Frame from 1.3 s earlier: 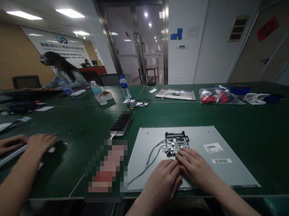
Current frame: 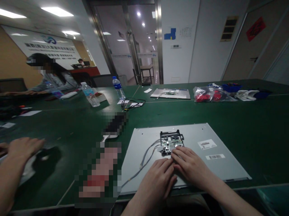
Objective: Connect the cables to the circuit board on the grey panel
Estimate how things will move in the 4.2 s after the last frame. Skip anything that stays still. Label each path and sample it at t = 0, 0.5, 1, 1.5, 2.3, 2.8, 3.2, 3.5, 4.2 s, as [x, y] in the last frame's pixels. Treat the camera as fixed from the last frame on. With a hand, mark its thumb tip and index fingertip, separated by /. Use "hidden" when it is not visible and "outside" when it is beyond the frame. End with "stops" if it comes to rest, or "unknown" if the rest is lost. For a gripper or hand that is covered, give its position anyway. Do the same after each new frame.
left hand: [174, 178]/[179, 169] [175, 177]/[179, 169] [174, 178]/[177, 168] [174, 179]/[177, 169] [174, 180]/[178, 169] [174, 178]/[178, 167] [174, 179]/[178, 165] [174, 178]/[178, 164] [174, 178]/[177, 158]

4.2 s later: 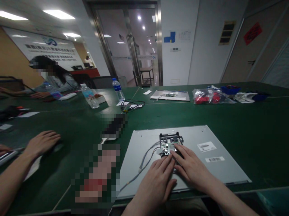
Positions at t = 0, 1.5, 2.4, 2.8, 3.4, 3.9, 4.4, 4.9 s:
right hand: [177, 166]/[171, 152] [174, 166]/[170, 149] [175, 166]/[171, 150] [176, 166]/[171, 151] [176, 166]/[170, 151] [176, 165]/[170, 159] stops

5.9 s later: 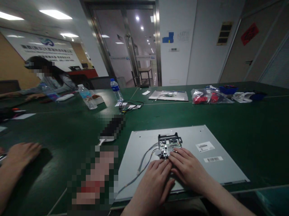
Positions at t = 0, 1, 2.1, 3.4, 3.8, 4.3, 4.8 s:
left hand: [172, 180]/[176, 166] [163, 167]/[162, 153] [162, 167]/[163, 153] [163, 168]/[161, 154] [163, 167]/[162, 153] [169, 173]/[174, 167] [170, 177]/[177, 169]

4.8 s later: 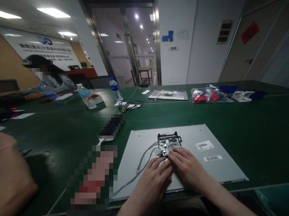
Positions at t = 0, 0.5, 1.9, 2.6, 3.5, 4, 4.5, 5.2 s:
left hand: [170, 176]/[177, 168] [170, 177]/[176, 168] [168, 175]/[173, 160] [169, 175]/[174, 158] [168, 176]/[175, 160] stops

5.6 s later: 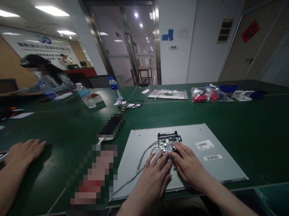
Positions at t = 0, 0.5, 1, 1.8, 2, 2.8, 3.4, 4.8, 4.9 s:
left hand: [168, 175]/[175, 160] [169, 176]/[175, 161] [170, 176]/[176, 163] [172, 177]/[176, 166] [171, 176]/[176, 166] [171, 178]/[176, 167] [171, 178]/[176, 167] [170, 177]/[175, 162] [170, 177]/[175, 161]

